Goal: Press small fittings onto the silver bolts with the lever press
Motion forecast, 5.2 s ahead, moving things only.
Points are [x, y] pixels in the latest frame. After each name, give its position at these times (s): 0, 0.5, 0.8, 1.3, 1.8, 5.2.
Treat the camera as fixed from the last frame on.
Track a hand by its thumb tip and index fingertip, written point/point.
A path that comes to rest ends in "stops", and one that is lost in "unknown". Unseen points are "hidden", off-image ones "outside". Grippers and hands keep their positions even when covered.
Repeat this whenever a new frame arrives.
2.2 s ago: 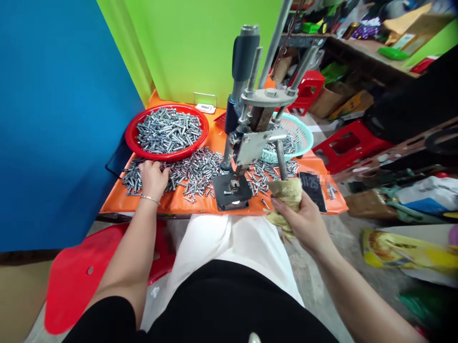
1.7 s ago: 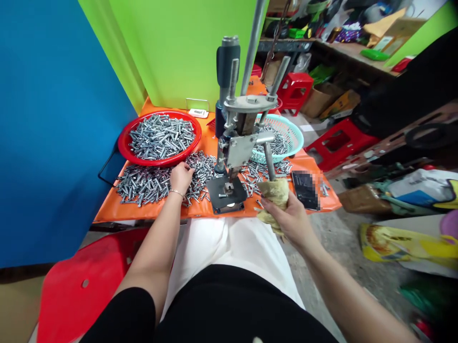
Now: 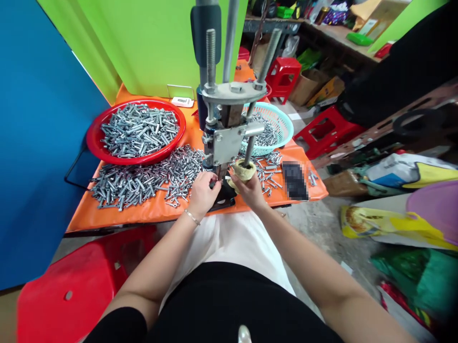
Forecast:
metal press lever: [250, 150] [252, 150] [250, 148] [255, 154] [263, 154] [268, 145]
yellow cloth: [243, 172] [245, 178] [242, 171] [255, 187] [273, 198] [321, 200]
right hand: [232, 175]/[237, 164] [234, 180]/[239, 169] [231, 173]/[237, 162] [242, 189]/[247, 178] [264, 204]/[263, 190] [296, 195]/[305, 187]

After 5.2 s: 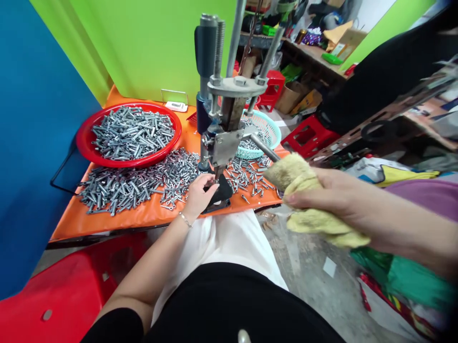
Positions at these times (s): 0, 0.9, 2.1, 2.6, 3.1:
metal press lever: [263, 148] [258, 158] [252, 158] [254, 158] [256, 158]
yellow cloth: [309, 195] [269, 200] [255, 193] [259, 196] [266, 197]
left hand: [215, 184]/[216, 180] [207, 184]/[205, 189] [180, 176]/[185, 176] [216, 187]/[218, 185] [212, 188]/[216, 183]
right hand: [289, 191]/[296, 185] [257, 201]/[258, 191] [242, 195]/[246, 188] [247, 199]/[249, 187] [256, 200]/[255, 190]

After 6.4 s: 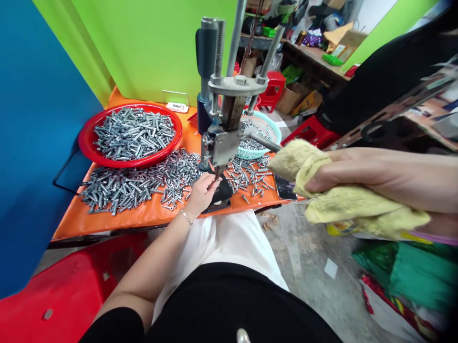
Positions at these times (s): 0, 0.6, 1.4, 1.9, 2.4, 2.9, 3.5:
yellow cloth: hidden [249, 184] [267, 203] [260, 199] stops
silver bolt: [216, 181] [214, 185] [196, 197] hidden hidden hidden hidden
left hand: [218, 182]/[221, 181] [215, 190]/[215, 181] [194, 188]/[199, 188] [162, 183]/[162, 181] [187, 180]/[188, 180] [210, 188]/[208, 187] [214, 187]/[217, 185]

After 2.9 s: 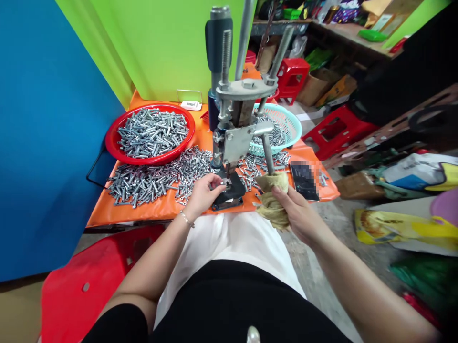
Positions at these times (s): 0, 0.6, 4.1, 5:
yellow cloth: [273, 197] [276, 198] [260, 178] [288, 204]
silver bolt: [224, 184] [228, 182] [225, 183] [216, 192]
left hand: [222, 185]/[220, 184] [226, 184]/[229, 182] [224, 190]/[226, 176] [217, 182]/[219, 186]
right hand: [272, 186]/[262, 185] [274, 186]/[264, 186] [251, 186]/[256, 175] [297, 183]/[273, 187]

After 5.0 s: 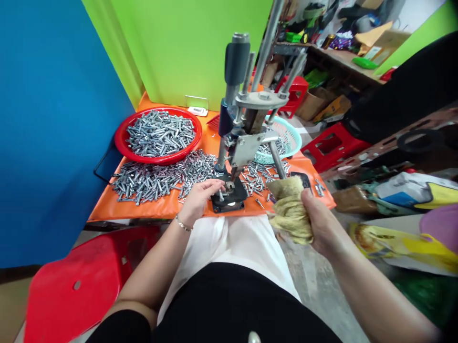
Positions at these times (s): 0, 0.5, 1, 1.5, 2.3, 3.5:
metal press lever: [277, 160] [268, 160] stops
yellow cloth: [290, 207] [264, 193] [263, 193] [263, 192] [270, 195] [267, 195]
left hand: [223, 183]/[224, 188] [214, 186]/[210, 190] [159, 168]/[154, 170] [203, 181]/[205, 180] [230, 188]/[231, 187] [226, 188]/[228, 176]
right hand: [299, 187]/[275, 191] [256, 188]/[257, 184] [255, 189]/[256, 184] [255, 190]/[257, 183] [261, 195]/[261, 186] [257, 193]/[259, 185]

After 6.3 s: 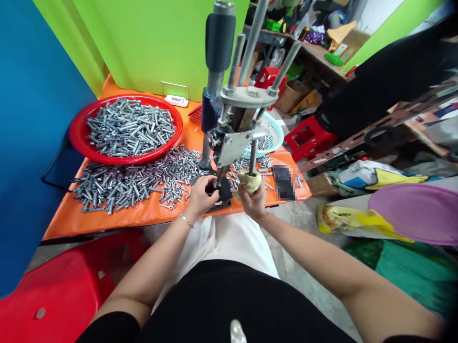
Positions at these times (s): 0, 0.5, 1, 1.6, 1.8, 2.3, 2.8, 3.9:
yellow cloth: [249, 183] [259, 194] [263, 203] [253, 195] [252, 195] [254, 193] [248, 187] [261, 198]
silver bolt: [215, 184] [217, 186] [213, 202] hidden hidden hidden hidden hidden
silver bolt: hidden hidden hidden hidden hidden [203, 184] [217, 185] [216, 190]
left hand: [215, 191]/[218, 182] [221, 186]/[220, 188] [211, 198]/[213, 199] [164, 176]/[166, 177] [173, 174]/[169, 173] [202, 182]/[203, 181] [215, 186]/[213, 176] [220, 190]/[219, 191]
right hand: [237, 185]/[243, 176] [253, 195]/[252, 187] [270, 192]/[255, 187] [255, 189]/[247, 185] [253, 188]/[245, 185] [254, 188]/[246, 184] [241, 189]/[245, 180] [255, 201]/[255, 193]

